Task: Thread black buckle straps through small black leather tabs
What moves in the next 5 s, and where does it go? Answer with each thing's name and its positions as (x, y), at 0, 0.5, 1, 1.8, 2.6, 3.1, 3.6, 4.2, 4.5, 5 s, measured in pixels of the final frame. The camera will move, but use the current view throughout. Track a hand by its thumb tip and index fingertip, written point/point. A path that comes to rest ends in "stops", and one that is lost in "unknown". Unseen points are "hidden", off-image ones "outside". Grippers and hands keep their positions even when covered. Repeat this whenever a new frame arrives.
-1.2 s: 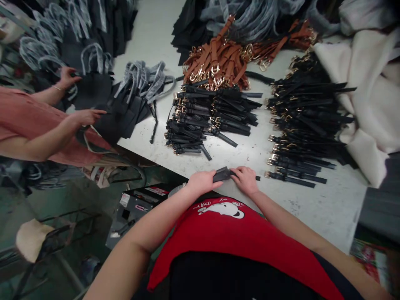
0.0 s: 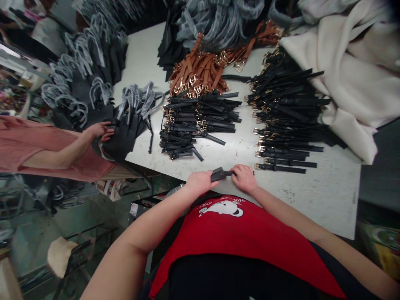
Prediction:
flat black hose nozzle: (217, 174) (229, 177) (223, 178) (207, 179) (203, 181) (201, 185) (203, 188) (201, 192) (197, 193) (208, 183)
black buckle strap: (236, 172) (240, 172) (238, 173) (231, 174) (233, 174) (233, 176) (227, 179) stops
left hand: (220, 183)/(211, 177) (230, 185)/(221, 178) (224, 189)/(214, 181) (210, 187)/(203, 181) (204, 188)/(198, 181) (201, 195)/(196, 188) (204, 198)/(199, 191) (200, 201)/(195, 193) (197, 203)/(193, 194) (207, 193)/(201, 187)
right hand: (233, 175)/(231, 172) (234, 173)/(231, 169) (233, 174)/(231, 172) (232, 174)/(231, 172) (231, 174)/(230, 171) (231, 180)/(230, 176) (221, 180)/(225, 178) (218, 180)/(215, 177) (211, 183)/(215, 180) (226, 179)/(226, 178)

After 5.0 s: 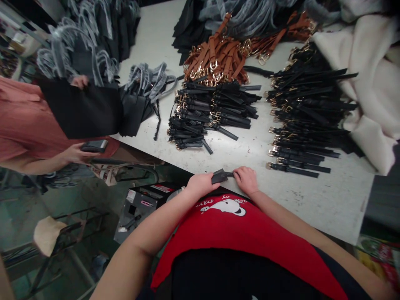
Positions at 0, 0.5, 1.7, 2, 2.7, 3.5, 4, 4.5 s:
flat black hose nozzle: (219, 176) (228, 176) (212, 181) (217, 175) (218, 175) (201, 177) (222, 166) (225, 168)
black buckle strap: (236, 174) (240, 174) (235, 175) (236, 175) (300, 168) (292, 170) stops
black buckle strap: (224, 132) (224, 132) (224, 132) (224, 132) (224, 132) (229, 145) (240, 166) (240, 165)
left hand: (218, 185)/(210, 179) (227, 185)/(219, 177) (212, 191)/(204, 183) (217, 184)/(208, 179) (217, 184)/(211, 179) (202, 185)/(197, 180) (223, 175)/(214, 169) (227, 177)/(217, 171)
right hand: (235, 174)/(234, 174) (235, 173)/(235, 172) (230, 178)/(230, 172) (228, 177)/(227, 172) (293, 168)/(294, 159) (232, 148)/(231, 145) (233, 165)/(232, 165) (233, 165)/(232, 165)

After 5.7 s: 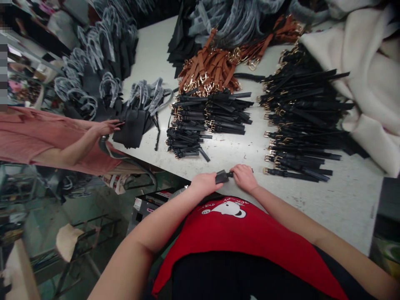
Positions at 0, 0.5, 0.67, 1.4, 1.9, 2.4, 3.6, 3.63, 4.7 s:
flat black hose nozzle: (221, 177) (225, 176) (223, 177) (213, 179) (200, 178) (205, 187) (231, 177) (230, 179) (208, 181)
left hand: (222, 185)/(213, 179) (227, 183)/(217, 177) (227, 185)/(217, 179) (215, 187)/(207, 182) (202, 185)/(195, 182) (204, 196)/(199, 189) (231, 187)/(222, 180) (231, 187)/(221, 180) (208, 190)/(200, 184)

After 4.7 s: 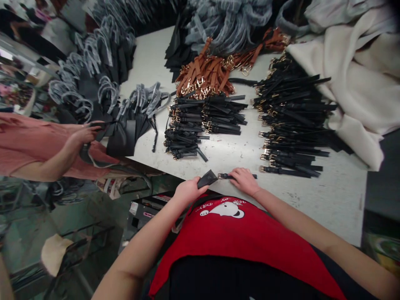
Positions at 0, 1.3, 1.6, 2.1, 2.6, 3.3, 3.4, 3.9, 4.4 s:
flat black hose nozzle: (207, 179) (225, 176) (228, 175) (213, 179) (210, 186) (213, 190) (213, 190) (214, 192) (216, 193)
black buckle strap: (237, 177) (242, 175) (245, 174) (241, 175) (237, 181) (239, 183) stops
left hand: (207, 188)/(199, 183) (228, 184)/(218, 179) (232, 181)/(221, 176) (214, 187)/(204, 182) (210, 197)/(203, 190) (213, 200)/(206, 193) (213, 200)/(206, 193) (214, 203)/(207, 195) (216, 204)/(208, 197)
right hand: (231, 179)/(230, 175) (240, 175)/(239, 174) (240, 174)/(238, 174) (240, 174)/(239, 174) (232, 182)/(233, 180) (231, 186)/(231, 184) stops

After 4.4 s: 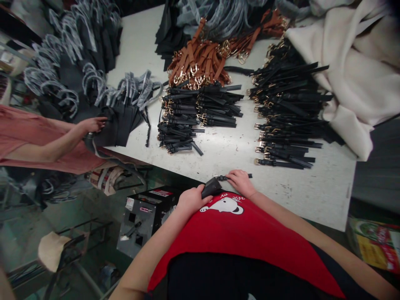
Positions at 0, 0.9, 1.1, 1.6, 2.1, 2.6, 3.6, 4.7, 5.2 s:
flat black hose nozzle: (211, 187) (220, 184) (224, 181) (211, 188) (220, 184) (219, 179) (199, 180) hidden hidden
black buckle strap: (234, 177) (236, 177) (237, 177) (233, 178) (239, 176) (269, 166) (277, 165) stops
left hand: (211, 198)/(204, 191) (223, 194)/(213, 187) (227, 190)/(217, 184) (215, 194)/(206, 190) (221, 195)/(213, 188) (221, 190)/(214, 180) (198, 187)/(198, 179) unknown
right hand: (228, 180)/(226, 177) (235, 178)/(233, 176) (235, 178)/(233, 176) (235, 178)/(234, 176) (235, 179)/(234, 176) (269, 170)/(264, 166) (200, 186)/(197, 179) (215, 156)/(210, 152) (213, 166)/(208, 162)

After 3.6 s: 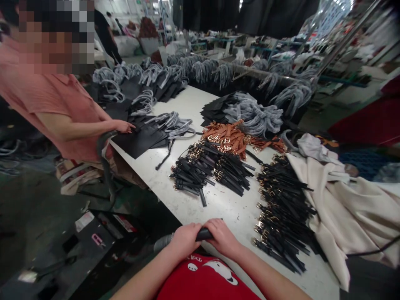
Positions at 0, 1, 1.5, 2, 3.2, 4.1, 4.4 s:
flat black hose nozzle: (204, 234) hidden hidden hidden (224, 220) (212, 215) (213, 221)
black buckle strap: hidden (221, 211) (221, 218) (220, 219) (229, 216) stops
right hand: (204, 242)/(203, 232) (220, 213)/(216, 207) (215, 223)/(211, 216) (217, 224)/(211, 219) (225, 218)/(221, 216) (227, 218)/(222, 214) (223, 219)/(220, 215)

